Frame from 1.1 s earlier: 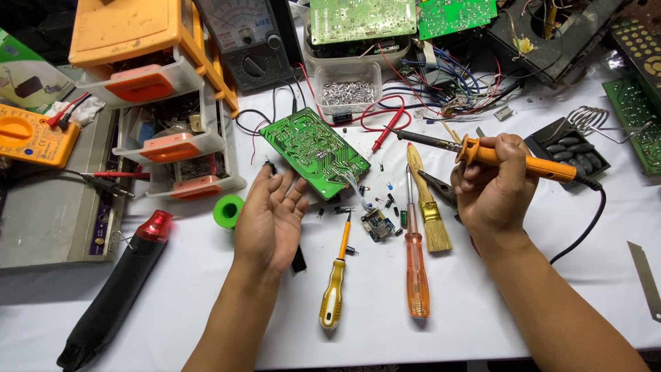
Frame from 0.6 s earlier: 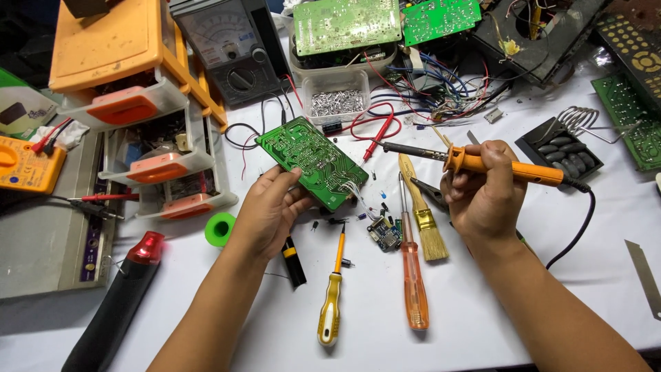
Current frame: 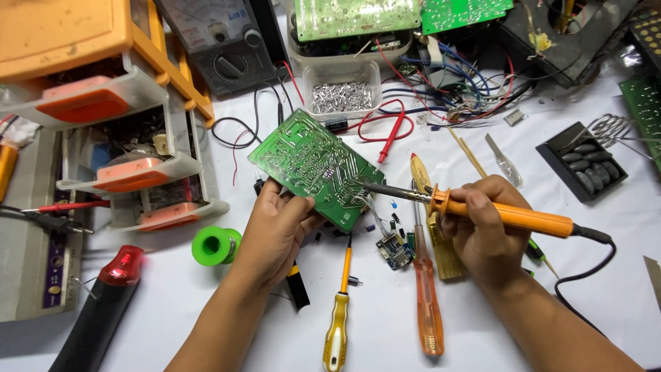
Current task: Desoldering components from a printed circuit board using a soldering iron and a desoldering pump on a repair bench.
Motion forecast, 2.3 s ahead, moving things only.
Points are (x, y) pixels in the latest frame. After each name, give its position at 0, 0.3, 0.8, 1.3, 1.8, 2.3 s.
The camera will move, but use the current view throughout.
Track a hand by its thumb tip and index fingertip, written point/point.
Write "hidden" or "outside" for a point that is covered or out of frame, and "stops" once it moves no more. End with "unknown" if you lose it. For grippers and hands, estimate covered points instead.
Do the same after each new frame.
green printed circuit board with wired module: (316, 169) (307, 174) (303, 174) (301, 177) (290, 178) (292, 180)
orange soldering iron: (477, 210) (470, 217) (474, 225) (480, 233) (462, 234) (450, 231)
left hand: (313, 198)/(306, 167) (311, 208)/(315, 182) (309, 206)/(313, 184) (312, 205)/(308, 192) (301, 189)/(301, 174) (299, 195)/(295, 175)
right hand: (474, 193)/(453, 199) (472, 204)/(459, 210) (478, 212)/(467, 216) (486, 221)/(476, 225) (461, 223)/(450, 226) (453, 220)/(444, 223)

